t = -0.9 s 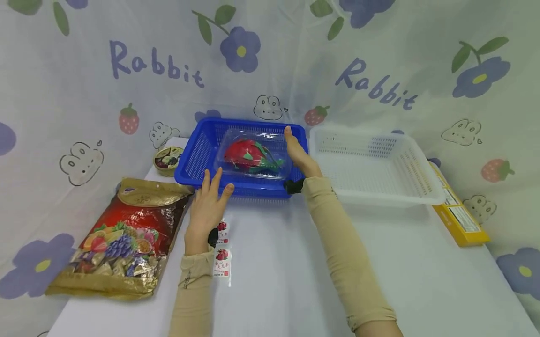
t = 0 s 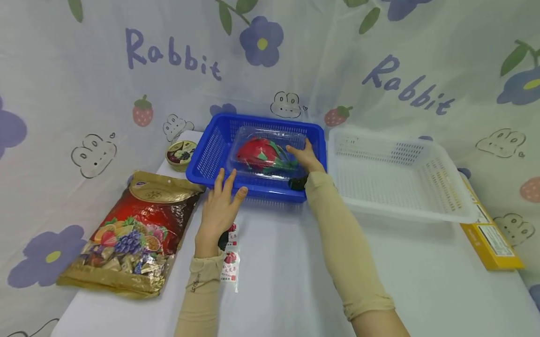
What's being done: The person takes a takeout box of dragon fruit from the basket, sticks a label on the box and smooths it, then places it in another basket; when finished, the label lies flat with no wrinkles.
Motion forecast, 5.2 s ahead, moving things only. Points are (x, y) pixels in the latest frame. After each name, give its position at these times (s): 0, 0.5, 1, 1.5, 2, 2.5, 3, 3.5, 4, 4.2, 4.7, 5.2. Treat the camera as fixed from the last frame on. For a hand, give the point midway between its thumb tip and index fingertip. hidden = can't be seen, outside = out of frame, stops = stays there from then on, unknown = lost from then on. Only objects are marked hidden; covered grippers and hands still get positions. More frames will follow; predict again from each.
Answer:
clear takeout box of dragon fruit: (267, 153) (260, 153) (260, 153) (261, 147) (268, 147) (292, 177) (329, 215) (353, 236) (343, 250) (337, 250) (324, 252) (317, 252)
left hand: (235, 178) (234, 178) (231, 177) (217, 169) (216, 166) (240, 169) (263, 180) (287, 201) (291, 221) (291, 224) (287, 229) (283, 232)
right hand: (293, 141) (286, 147) (286, 144) (291, 139) (306, 137) (337, 167) (376, 206) (401, 223) (383, 239) (375, 241) (358, 243) (347, 245)

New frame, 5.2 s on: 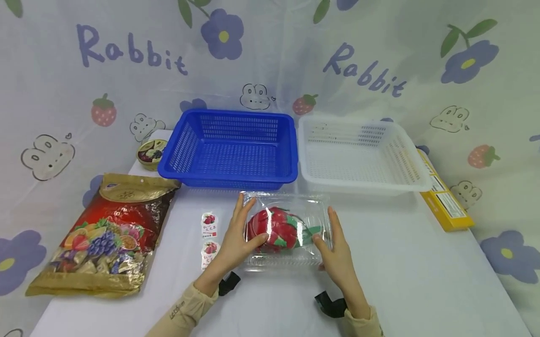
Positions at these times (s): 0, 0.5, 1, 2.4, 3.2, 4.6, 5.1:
dragon fruit label sticker: (209, 254) (209, 254) hidden (212, 250) (274, 258) (280, 247) (278, 248)
clear backing strip with label: (209, 239) (209, 239) hidden (212, 233) (268, 236) (272, 231) (273, 230)
left hand: (256, 217) (255, 213) (220, 202) (208, 213) (259, 213) (268, 223) (266, 223)
right hand: (316, 223) (314, 224) (315, 223) (315, 222) (275, 249) (282, 240) (281, 241)

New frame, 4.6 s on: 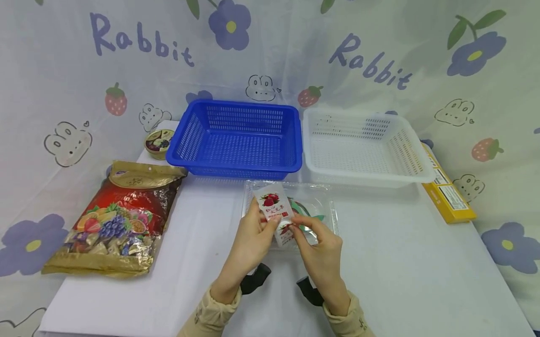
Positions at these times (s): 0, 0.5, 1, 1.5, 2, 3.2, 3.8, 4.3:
dragon fruit label sticker: (284, 233) (282, 234) (275, 237) (270, 232) (271, 233) (288, 231) (308, 210) (302, 209)
clear backing strip with label: (277, 216) (277, 216) (275, 219) (265, 213) (269, 214) (215, 195) (225, 219) (226, 219)
left hand: (272, 209) (271, 210) (263, 201) (253, 198) (256, 200) (203, 186) (209, 205) (222, 194)
right hand: (286, 226) (285, 227) (277, 232) (272, 227) (274, 227) (293, 228) (313, 205) (306, 203)

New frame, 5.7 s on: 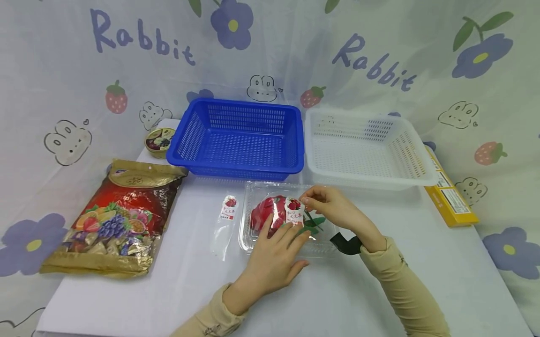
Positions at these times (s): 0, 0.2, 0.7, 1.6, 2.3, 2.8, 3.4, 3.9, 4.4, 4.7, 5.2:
clear takeout box of dragon fruit: (287, 218) (287, 218) (288, 220) (289, 216) (289, 216) (289, 216) (291, 213) (306, 204) (345, 188) (365, 175) (390, 161)
dragon fruit label sticker: (294, 212) (292, 212) (293, 214) (293, 212) (293, 212) (292, 213) (294, 211) (313, 201) (353, 182) (372, 168) (402, 153)
left hand: (305, 250) (300, 245) (291, 227) (288, 210) (275, 204) (251, 205) (249, 206) (263, 196) (297, 176) (314, 168) (321, 167)
right hand: (297, 203) (297, 204) (296, 211) (291, 211) (305, 210) (326, 215) (329, 214) (353, 201) (398, 186) (419, 173) (450, 166)

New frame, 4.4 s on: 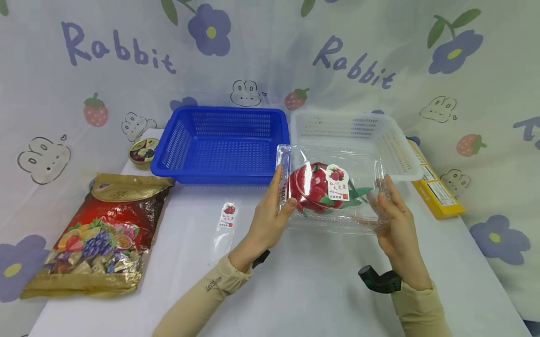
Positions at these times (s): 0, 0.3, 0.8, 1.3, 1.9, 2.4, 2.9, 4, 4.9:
clear takeout box of dragon fruit: (330, 189) (349, 175) (373, 160) (368, 144) (343, 135) (340, 136) (337, 142) (335, 145) (334, 146)
dragon fruit label sticker: (337, 183) (355, 168) (384, 151) (376, 130) (343, 124) (339, 126) (335, 132) (336, 137) (337, 139)
left hand: (282, 180) (298, 171) (306, 169) (307, 160) (307, 158) (306, 159) (306, 160) (309, 161) (309, 166)
right hand: (382, 184) (401, 170) (431, 161) (419, 131) (376, 119) (371, 121) (365, 125) (352, 131) (353, 136)

